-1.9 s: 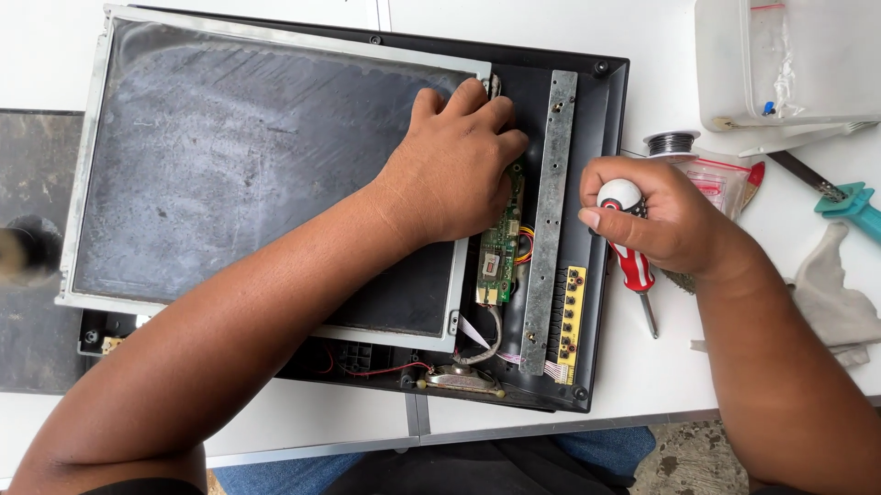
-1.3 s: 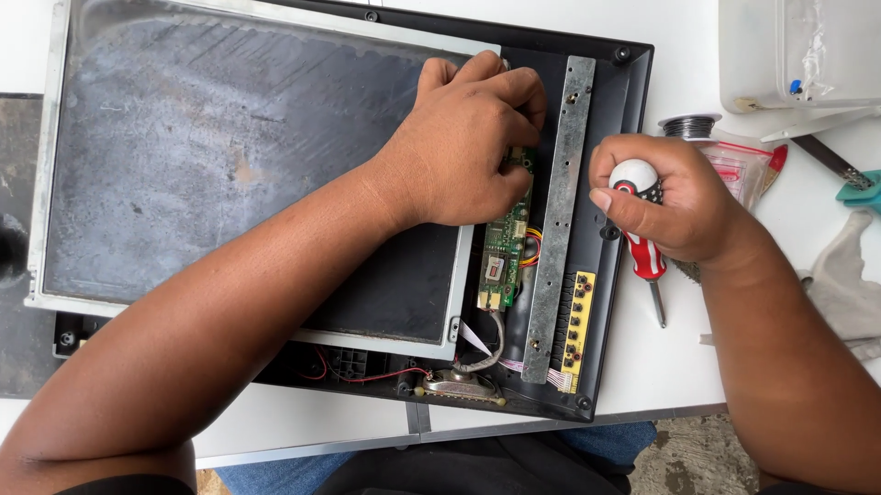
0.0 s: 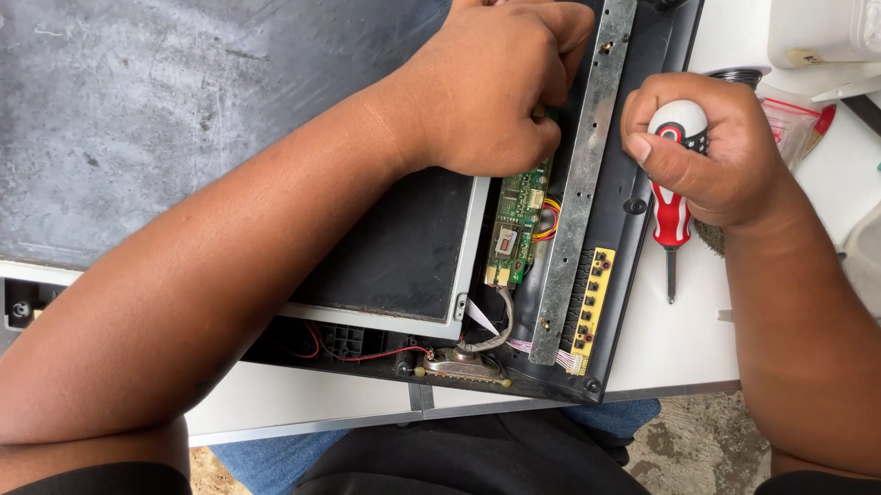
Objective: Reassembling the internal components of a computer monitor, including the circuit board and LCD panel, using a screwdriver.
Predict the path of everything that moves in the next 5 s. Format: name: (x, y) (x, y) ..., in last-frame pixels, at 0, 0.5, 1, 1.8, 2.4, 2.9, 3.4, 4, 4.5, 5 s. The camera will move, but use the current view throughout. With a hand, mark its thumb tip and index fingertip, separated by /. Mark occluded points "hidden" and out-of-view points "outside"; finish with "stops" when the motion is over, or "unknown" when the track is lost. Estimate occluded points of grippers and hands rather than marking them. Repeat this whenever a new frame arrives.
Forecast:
red and white flag-patterned screwdriver: (672, 203) (789, 233) (653, 233) (622, 284) (615, 328) (577, 308) (618, 282) (595, 315) (603, 309) (644, 372)
left hand: (533, 130)/(514, 123) (567, 133)/(527, 122) (561, 122)/(537, 108) (560, 126)/(534, 113) (555, 125)/(530, 118) (560, 112)/(523, 124) (569, 122)/(553, 124) (561, 122)/(546, 126) (556, 127)/(542, 127) (537, 102)/(556, 126)
right hand: (627, 138)/(642, 153) (814, 129)/(787, 156) (714, 178)/(709, 164) (598, 251)/(641, 241) (660, 428)/(598, 317) (661, 333)/(649, 282) (643, 359)/(728, 214) (662, 367)/(643, 317) (714, 343)/(679, 332) (677, 424)/(663, 385)

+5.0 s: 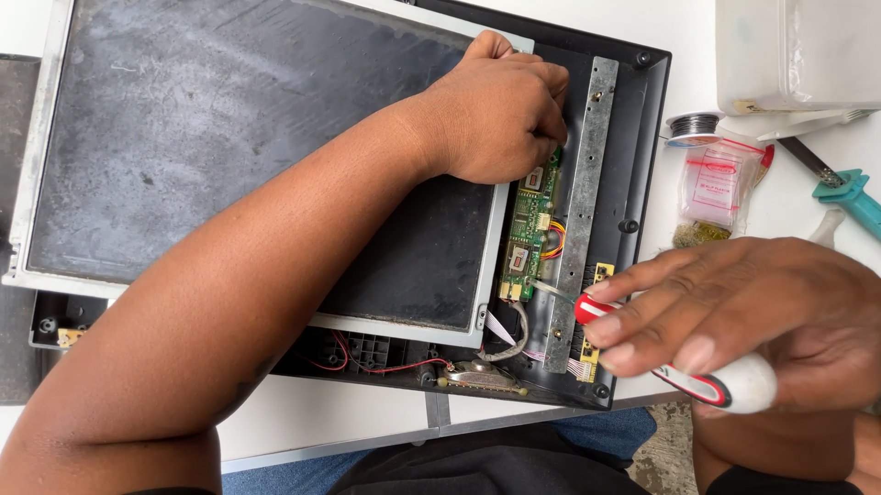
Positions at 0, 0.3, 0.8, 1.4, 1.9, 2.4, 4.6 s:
red and white flag-patterned screwdriver: (661, 355) (642, 366) (635, 316) (646, 283) (663, 262) (641, 306) (794, 217)
left hand: (539, 142)/(554, 163) (516, 142)/(558, 156) (529, 147)/(555, 162) (540, 145)/(551, 157) (556, 172)/(545, 159) (561, 171)/(540, 159) (568, 150)/(542, 156)
right hand: (691, 400)/(681, 359) (719, 417)/(704, 414) (717, 399)/(723, 397) (720, 311)/(705, 252) (664, 255)/(753, 203) (676, 380)/(662, 276) outside

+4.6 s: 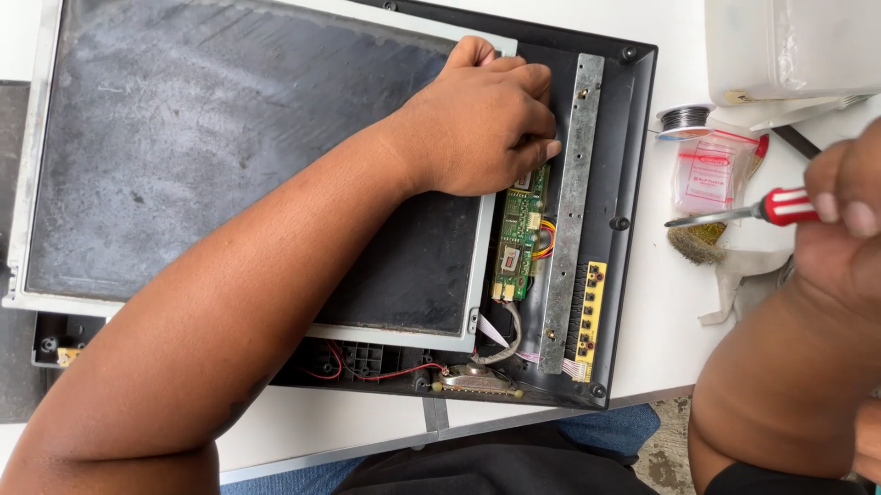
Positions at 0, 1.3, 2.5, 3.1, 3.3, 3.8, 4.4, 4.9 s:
red and white flag-patterned screwdriver: (785, 208) (760, 242) (577, 292) (646, 368) (835, 419) (658, 306) (644, 291) (637, 279)
metal-framed LCD panel: (262, 162) (262, 162) (303, 177) (290, 182) (293, 180) (293, 179) (298, 187) (284, 187)
black monitor casing with electronics: (344, 197) (344, 197) (344, 197) (344, 197) (344, 197) (357, 210) (352, 212) (353, 200)
left hand: (553, 149)/(528, 155) outside (91, 75)/(92, 90) (27, 99)/(36, 154) (39, 107)/(55, 180) (43, 129)/(77, 121) (52, 133)/(78, 130) (39, 147)/(59, 128)
right hand: outside (720, 178)/(705, 173) (511, 218)/(523, 180) (616, 282)/(576, 196) (773, 296)/(721, 244) (606, 284)/(638, 252) (593, 261)/(622, 275) (586, 256)/(612, 253)

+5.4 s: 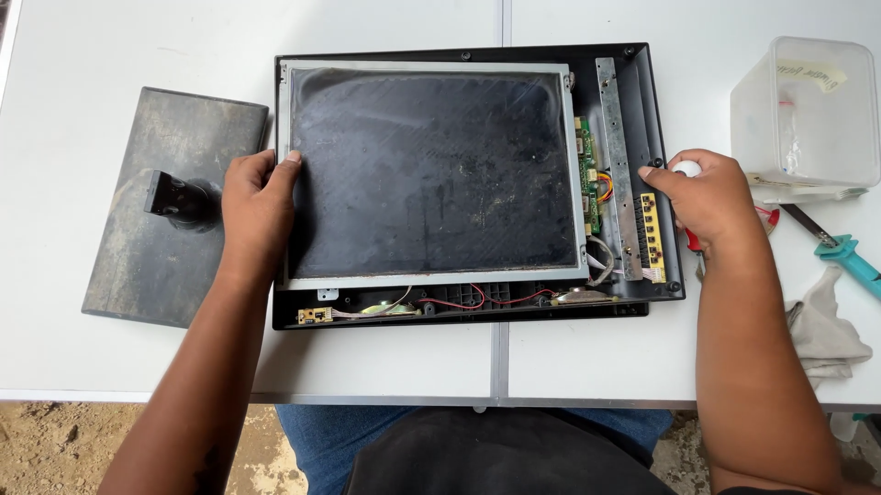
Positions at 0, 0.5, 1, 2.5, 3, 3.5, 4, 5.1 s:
red and white flag-patterned screwdriver: (690, 193) (680, 193) (638, 225) (628, 239) (628, 239) (645, 216) (669, 188) (697, 151)
metal-framed LCD panel: (431, 172) (420, 162) (422, 157) (439, 167) (440, 170) (450, 142) (472, 128) (467, 105)
black monitor casing with electronics: (471, 183) (468, 175) (464, 166) stops
left hand: (290, 152)/(293, 174) (272, 138)/(256, 184) (280, 184)/(275, 174) (267, 134)/(258, 189) (267, 140)/(261, 188) (282, 117)/(282, 168) (326, 123)/(300, 162) (312, 80)/(303, 129)
right hand: (645, 166)/(667, 174) (641, 169)/(657, 182) (587, 178)/(589, 175) (582, 173)/(587, 154) (587, 171)/(588, 152) (609, 149)/(617, 132) (614, 135)/(624, 124) (619, 111)/(631, 115)

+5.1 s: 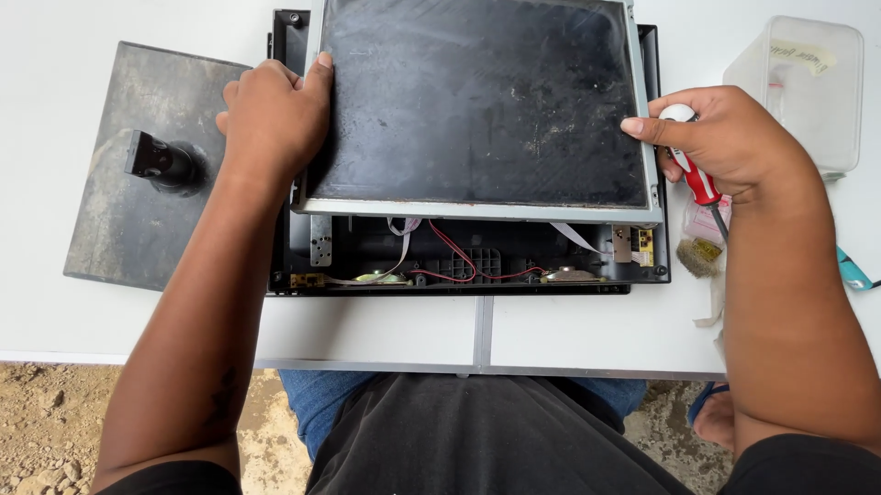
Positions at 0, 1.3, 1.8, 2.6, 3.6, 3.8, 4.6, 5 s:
red and white flag-patterned screwdriver: (695, 169) (670, 198) (667, 195) (666, 193) (645, 178) (642, 185) (676, 226) (661, 218)
metal-framed LCD panel: (476, 99) (473, 130) (469, 129) (467, 140) (461, 142) (463, 144) (480, 146) (469, 143)
left hand: (322, 57)/(308, 106) (322, 89)/(305, 141) (311, 106)/(301, 133) (310, 124)/(308, 152) (318, 140)/(309, 169) (318, 146)/(312, 170) (314, 154)/(312, 175) (330, 140)/(312, 180)
right hand: (625, 122)/(635, 126) (630, 158)/(634, 153) (612, 153)/(618, 142) (599, 165)/(611, 154) (586, 172)/(620, 153) (588, 172)/(619, 154) (630, 177)/(639, 175) (607, 181)/(622, 172)

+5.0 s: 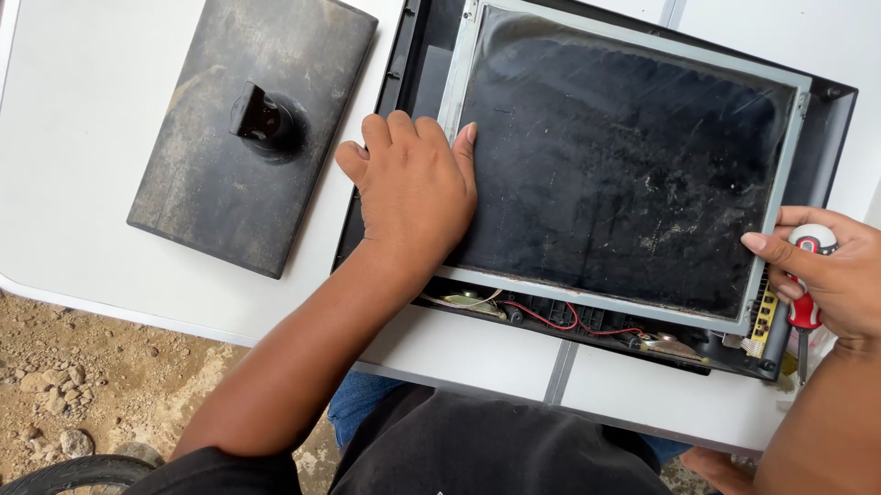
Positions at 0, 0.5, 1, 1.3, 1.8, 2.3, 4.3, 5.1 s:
red and white flag-patterned screwdriver: (807, 293) (801, 297) (819, 295) (823, 295) (819, 296) (817, 294) outside (828, 405)
metal-framed LCD panel: (615, 162) (622, 164) (620, 174) (621, 172) (620, 175) (617, 171) (628, 201) (628, 201)
black monitor casing with electronics: (592, 176) (592, 176) (592, 176) (592, 176) (592, 176) (592, 176) (635, 232) (592, 192)
left hand: (465, 129)/(430, 170) (446, 120)/(429, 167) (450, 134)/(437, 167) (454, 132)/(438, 165) (452, 134)/(437, 163) (448, 135)/(444, 154) (635, 434)/(615, 388) (565, 342)/(606, 343)
right hand: (750, 235)/(767, 227) (756, 241)/(776, 229) (753, 251)/(778, 245) (757, 249)/(782, 235) (754, 248)/(779, 234) (754, 244)/(782, 231) outside (797, 368)/(780, 353)

